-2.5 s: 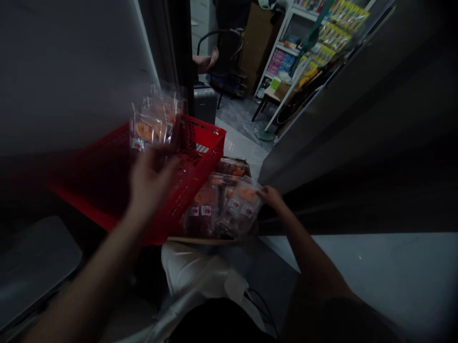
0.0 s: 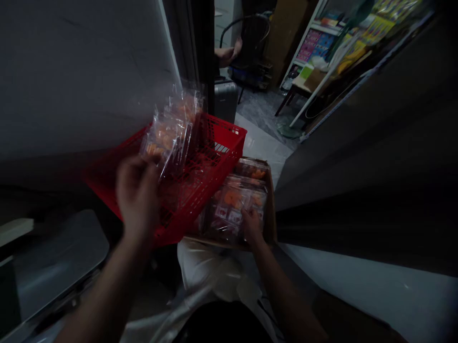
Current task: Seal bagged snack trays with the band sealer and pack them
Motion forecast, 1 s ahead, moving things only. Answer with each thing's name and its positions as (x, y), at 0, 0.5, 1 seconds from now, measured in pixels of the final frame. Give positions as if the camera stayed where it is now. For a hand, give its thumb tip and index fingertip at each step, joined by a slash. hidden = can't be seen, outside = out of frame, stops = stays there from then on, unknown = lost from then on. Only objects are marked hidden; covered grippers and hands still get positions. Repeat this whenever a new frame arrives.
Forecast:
bagged snack tray: (160, 148) (153, 160) (153, 160)
bagged snack tray: (250, 205) (253, 216) (243, 263)
left hand: (152, 166)/(149, 159) (237, 230)/(233, 223) (230, 256)/(228, 253)

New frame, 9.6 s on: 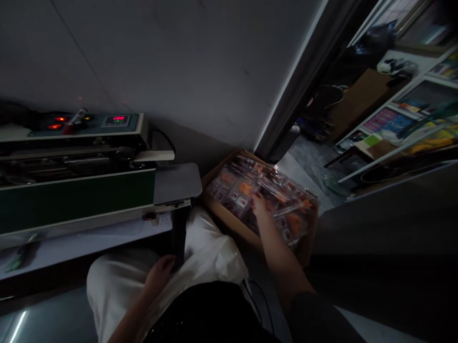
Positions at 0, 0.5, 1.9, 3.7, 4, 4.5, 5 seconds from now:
bagged snack tray: (263, 212) (209, 201) (160, 198) hidden hidden hidden hidden
bagged snack tray: hidden hidden hidden (286, 227) (261, 182) (170, 190) (170, 196)
left hand: (173, 259)/(176, 258) (207, 178)/(208, 173) (140, 170)/(143, 176) (243, 213)/(248, 207) (260, 182)/(259, 177) (153, 170)/(156, 173) (144, 167)/(144, 175)
right hand: (250, 188)/(251, 192) (228, 168)/(227, 169) (177, 171)/(179, 165) (291, 210)/(288, 212) (259, 155)/(255, 150) (187, 155)/(188, 163) (183, 172)/(183, 162)

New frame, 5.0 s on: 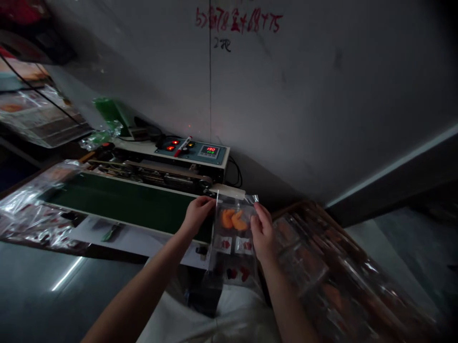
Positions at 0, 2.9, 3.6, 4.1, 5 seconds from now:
bagged snack tray: hidden (335, 315) (269, 252) (230, 241) (206, 229)
right hand: (253, 216)/(254, 203) (347, 338)/(334, 321) (292, 230)/(292, 221) (251, 208)/(250, 201) (231, 197)/(232, 198)

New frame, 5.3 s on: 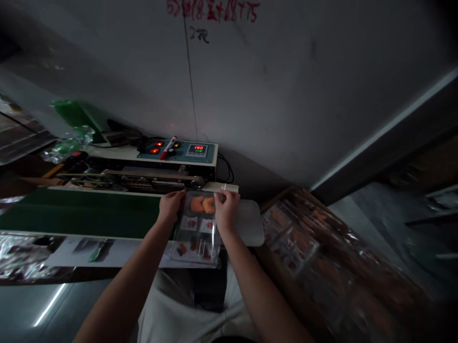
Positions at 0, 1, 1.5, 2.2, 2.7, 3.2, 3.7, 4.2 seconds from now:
bagged snack tray: (198, 226) (209, 228) (179, 223) hidden hidden hidden hidden hidden
bagged snack tray: hidden hidden (335, 280) (346, 281) (344, 256) (297, 240) (230, 237) (220, 229)
left hand: (190, 190)/(188, 195) (200, 191)/(198, 196) unknown
right hand: (218, 193)/(220, 192) (231, 196)/(232, 192) (249, 197)/(247, 197) (337, 292)/(325, 283) (377, 290)/(374, 266) (302, 228)/(301, 205) (246, 207)/(246, 195) (238, 202)/(238, 193)

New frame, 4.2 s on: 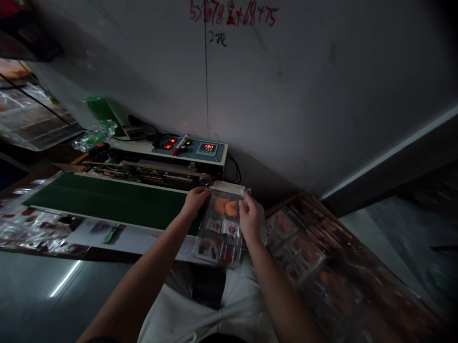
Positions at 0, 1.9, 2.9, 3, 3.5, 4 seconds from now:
bagged snack tray: hidden (409, 301) (286, 242) (274, 239) (251, 251) (227, 232)
left hand: (215, 190)/(212, 195) (261, 243)/(256, 239) (280, 220)/(272, 206) (264, 211)/(260, 206) (231, 210)/(225, 211) (218, 195)/(217, 197)
right hand: (242, 202)/(242, 194) (441, 317)/(436, 312) (307, 213)/(299, 206) (298, 209)/(289, 205) (271, 226)/(267, 210) (248, 210)/(249, 196)

